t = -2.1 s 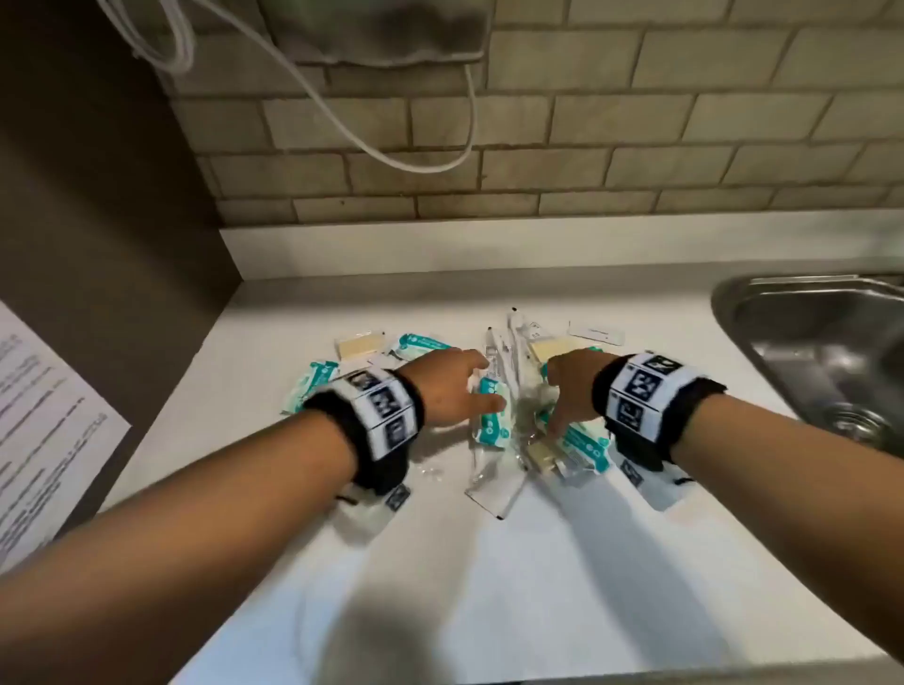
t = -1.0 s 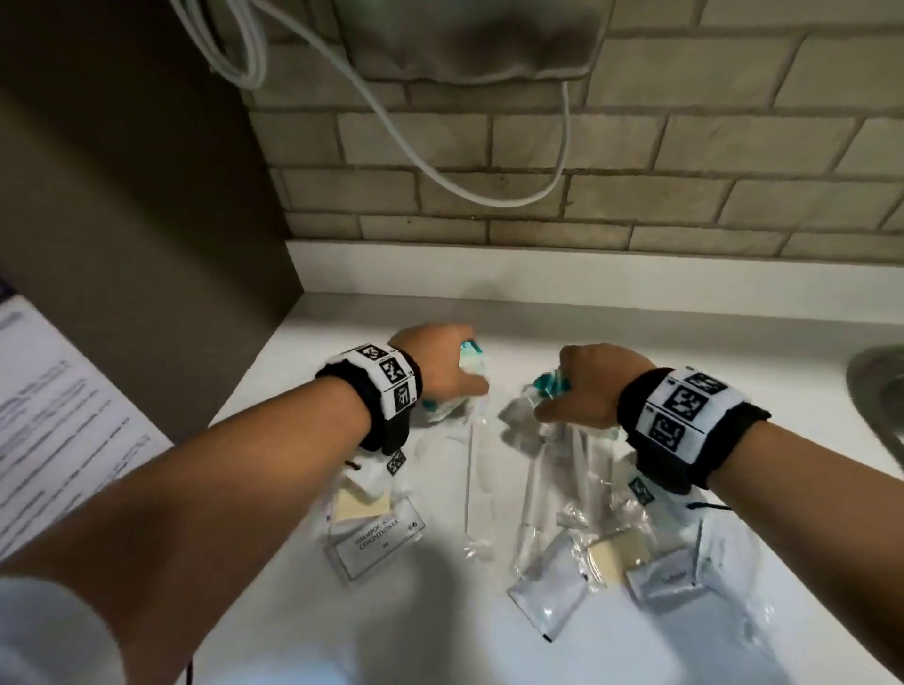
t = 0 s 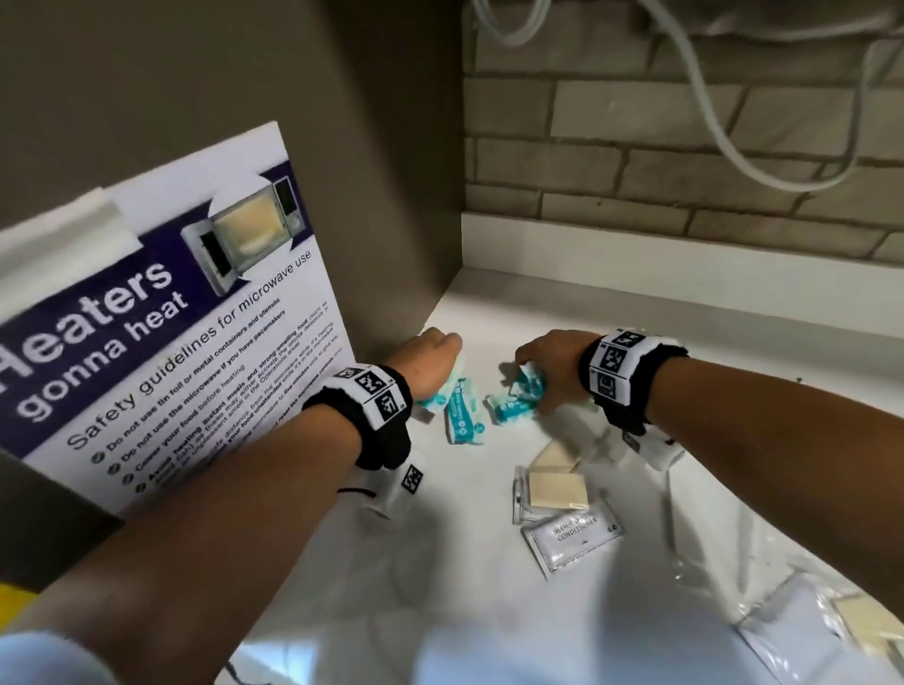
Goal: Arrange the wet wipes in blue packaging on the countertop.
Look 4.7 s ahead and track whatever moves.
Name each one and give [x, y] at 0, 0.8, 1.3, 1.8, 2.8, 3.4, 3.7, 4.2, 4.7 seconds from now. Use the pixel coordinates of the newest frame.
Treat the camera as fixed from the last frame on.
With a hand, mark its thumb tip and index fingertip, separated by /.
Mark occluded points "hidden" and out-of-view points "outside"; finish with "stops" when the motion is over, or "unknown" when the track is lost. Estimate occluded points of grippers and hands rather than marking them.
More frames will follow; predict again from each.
teal wet wipe packet: [462, 412] [470, 437] [477, 444] [456, 456] stops
teal wet wipe packet: [434, 401] [483, 403] [484, 416] [463, 413] stops
teal wet wipe packet: [508, 407] [512, 380] [488, 366] [492, 362] [499, 355] [490, 372] [499, 380] [488, 366] [492, 367]
teal wet wipe packet: [530, 381] [541, 362] [516, 348] [495, 328] [515, 316] [505, 332] [498, 329] [473, 336] [472, 334]
left hand: [454, 340]/[447, 357] [464, 403]/[424, 402] [478, 443]/[478, 404] [462, 396]/[479, 383] [502, 366]/[494, 330] [478, 350]/[460, 332] [505, 385]/[504, 367] [495, 390]/[488, 354] [499, 390]/[486, 354]
right hand: [538, 413]/[520, 364] [526, 400]/[550, 373] [503, 388]/[527, 364] [484, 363]/[495, 314] [505, 318]/[509, 285] [501, 330]/[502, 292] [513, 344]/[500, 328] [487, 344]/[476, 332] [484, 345]/[473, 333]

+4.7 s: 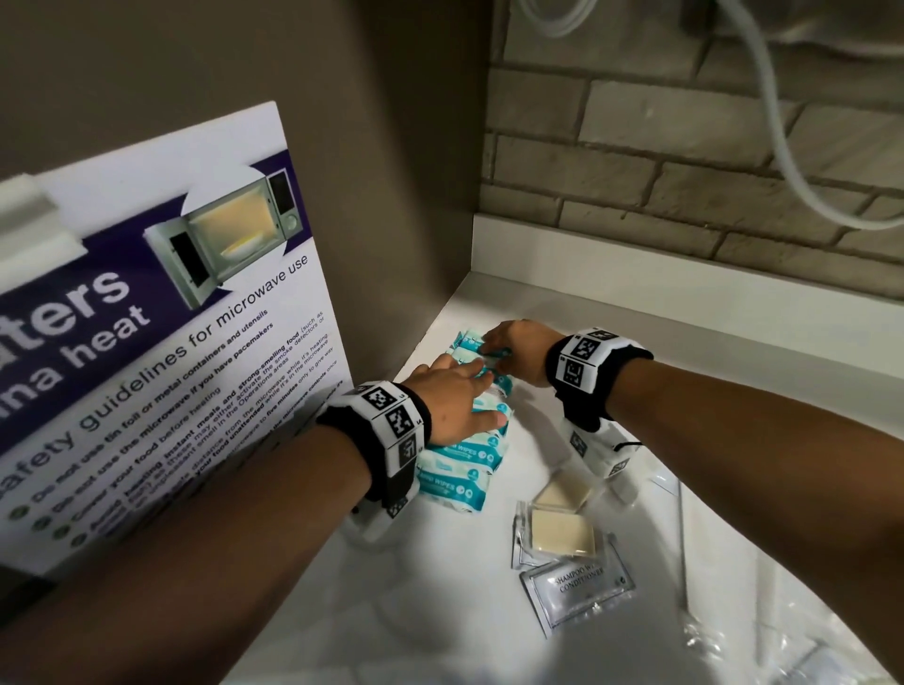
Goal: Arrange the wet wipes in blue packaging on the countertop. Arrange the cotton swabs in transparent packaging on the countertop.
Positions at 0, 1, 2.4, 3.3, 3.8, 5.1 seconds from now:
teal wet wipe packet: [453, 487] [453, 463] [407, 435] stops
teal wet wipe packet: [496, 384] [473, 368] stops
clear cotton swab packets: [561, 531] [561, 531] [564, 523] [616, 478] [638, 484] [863, 464]
clear cotton swab packet: hidden hidden [585, 399] [672, 436] [879, 655] outside
left hand: [505, 414]/[492, 371] [457, 483]/[454, 437] [553, 549]/[556, 498] [598, 526]/[582, 500] [628, 526]/[593, 490] [846, 459]/[856, 432]
right hand: [490, 361]/[479, 346] [461, 415]/[455, 397] [606, 407]/[602, 390] [692, 448]/[676, 403] outside outside

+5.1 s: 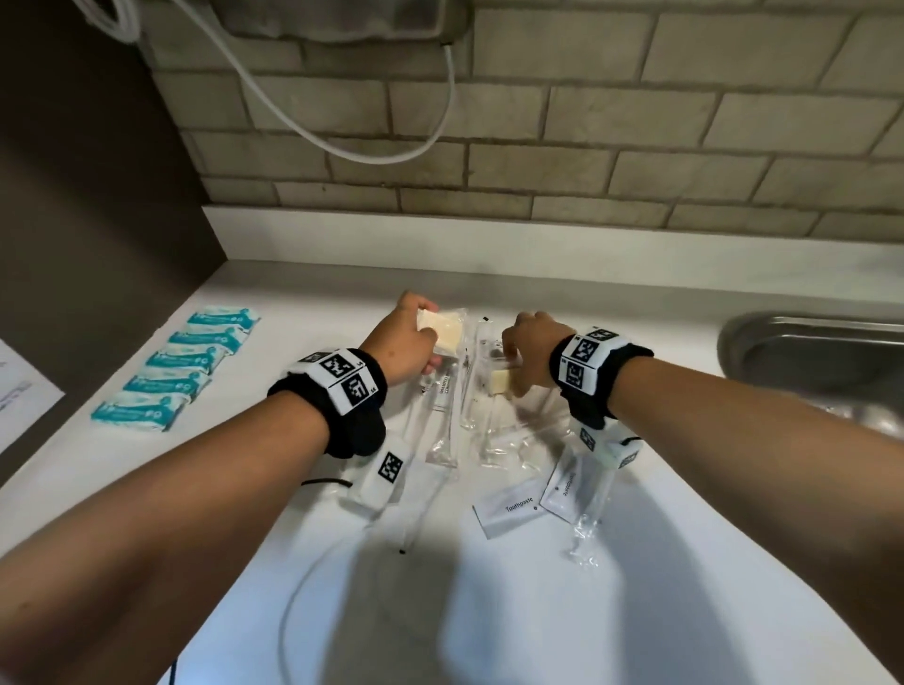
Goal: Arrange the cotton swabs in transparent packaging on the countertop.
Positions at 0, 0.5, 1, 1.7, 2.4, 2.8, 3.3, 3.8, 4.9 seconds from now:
clear cotton swab packets: [442, 332] [365, 352] [257, 369] [255, 396] [249, 393] [245, 382] [250, 390] stops
left hand: [428, 330]/[436, 311] [342, 312]/[362, 330] [252, 385]/[258, 347] [247, 410]/[258, 373] [234, 417]/[253, 374] [243, 407]/[258, 355] [229, 402]/[250, 387] [230, 413]/[250, 379] [237, 404]/[246, 379]
right hand: [514, 393]/[510, 358] [379, 374]/[380, 330] [269, 399]/[280, 372] [264, 416]/[279, 379] [280, 398]/[281, 392] [287, 378]/[277, 376] [272, 407]/[280, 375] [263, 407]/[262, 389] [260, 407]/[264, 385]

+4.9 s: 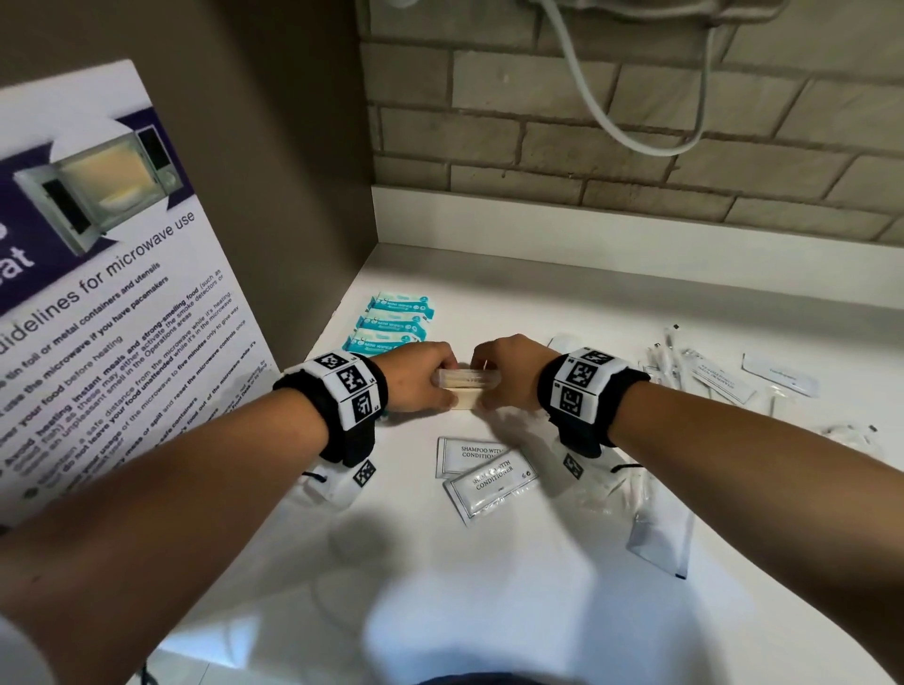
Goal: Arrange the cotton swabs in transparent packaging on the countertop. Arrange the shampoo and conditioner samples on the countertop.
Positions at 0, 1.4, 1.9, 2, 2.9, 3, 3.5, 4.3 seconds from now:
clear cotton swab packets: [465, 386] [481, 318] stops
white shampoo and conditioner sachet: [490, 486] [490, 486] [490, 486] [490, 486] [490, 486] [481, 490] [483, 456] [725, 323]
white shampoo and conditioner sachet: [468, 455] [468, 455] [468, 455] [468, 455] [468, 455] [465, 453] [476, 423] [716, 288]
left hand: [456, 400]/[456, 374] [468, 309]/[457, 286] [474, 310]/[457, 284] [475, 310]/[460, 286] [472, 428]/[478, 406] [466, 468]/[475, 431] [481, 438]/[486, 431] [731, 321]/[729, 302]
right hand: [480, 405]/[476, 381] [486, 318]/[502, 320] [484, 320]/[506, 317] [487, 315]/[510, 312] [510, 488]/[509, 444] [509, 504]/[509, 475] [515, 477]/[511, 443] [828, 481]/[794, 443]

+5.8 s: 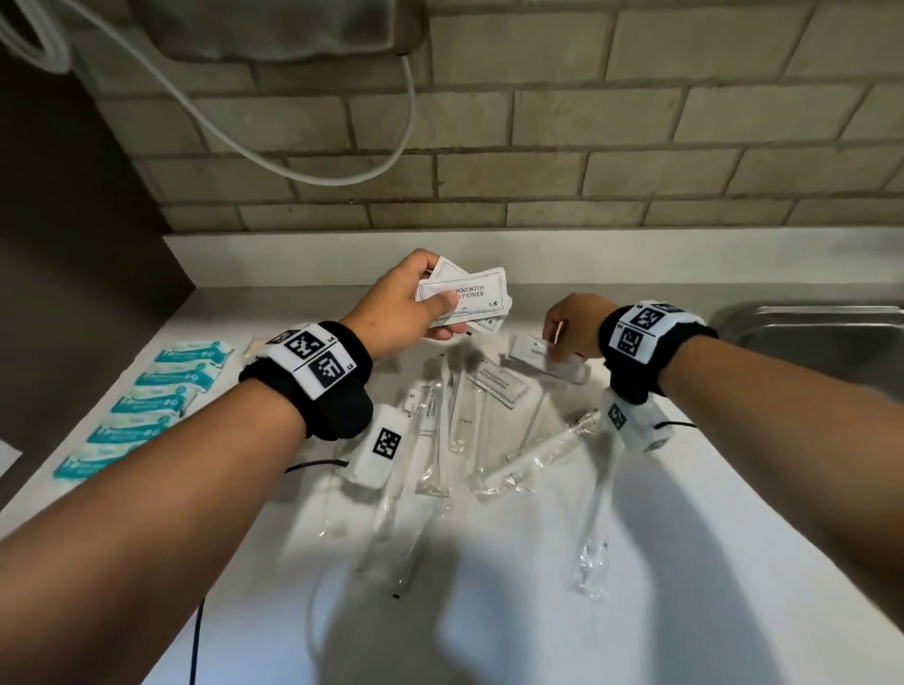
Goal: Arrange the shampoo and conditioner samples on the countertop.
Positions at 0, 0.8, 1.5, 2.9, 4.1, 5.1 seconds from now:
white shampoo and conditioner sachet: [465, 295] [437, 308] [369, 315] [362, 319] [358, 346] [329, 382]
white shampoo and conditioner sachet: [448, 271] [419, 285] [345, 293] [336, 298] hidden hidden
left hand: [452, 294]/[453, 279] [425, 305]/[424, 290] [348, 316]/[345, 274] [339, 319]/[334, 271] [331, 346]/[334, 323] [324, 382]/[329, 370]
right hand: [551, 362]/[548, 349] [491, 396]/[514, 379] [418, 353]/[406, 340] [422, 424]/[414, 402] [375, 374]/[382, 354] [335, 420]/[334, 384]

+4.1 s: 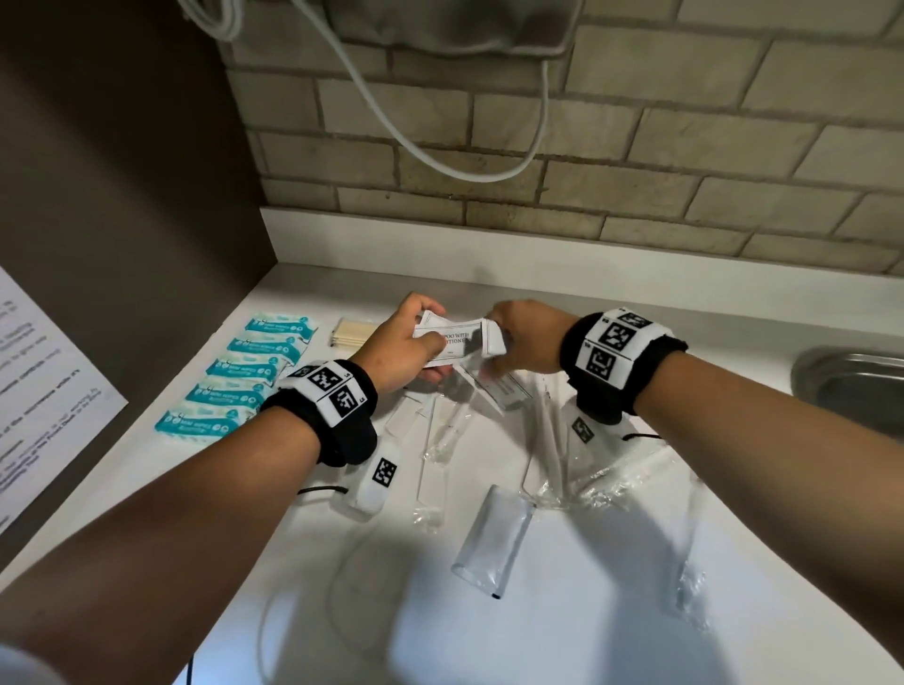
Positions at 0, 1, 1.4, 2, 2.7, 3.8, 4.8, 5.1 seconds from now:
white shampoo and conditioner sachet: [455, 340] [435, 379] [414, 399] [403, 419] [343, 433] [315, 471] [311, 476] [308, 467]
white shampoo and conditioner sachet: [494, 540] [494, 540] [482, 558] [466, 462] [376, 428] hidden hidden hidden
left hand: [440, 338]/[445, 316] [447, 374]/[453, 362] [385, 398]/[398, 369] [377, 421]/[393, 394] [332, 438]/[357, 402] [288, 478]/[307, 458] [293, 474]/[302, 469] [296, 465]/[305, 454]
right hand: [483, 372]/[489, 353] [452, 413]/[450, 377] [492, 560]/[469, 534] [467, 451]/[480, 472] [346, 419]/[362, 403] [318, 489]/[342, 474] [318, 488]/[336, 468] [325, 485]/[338, 468]

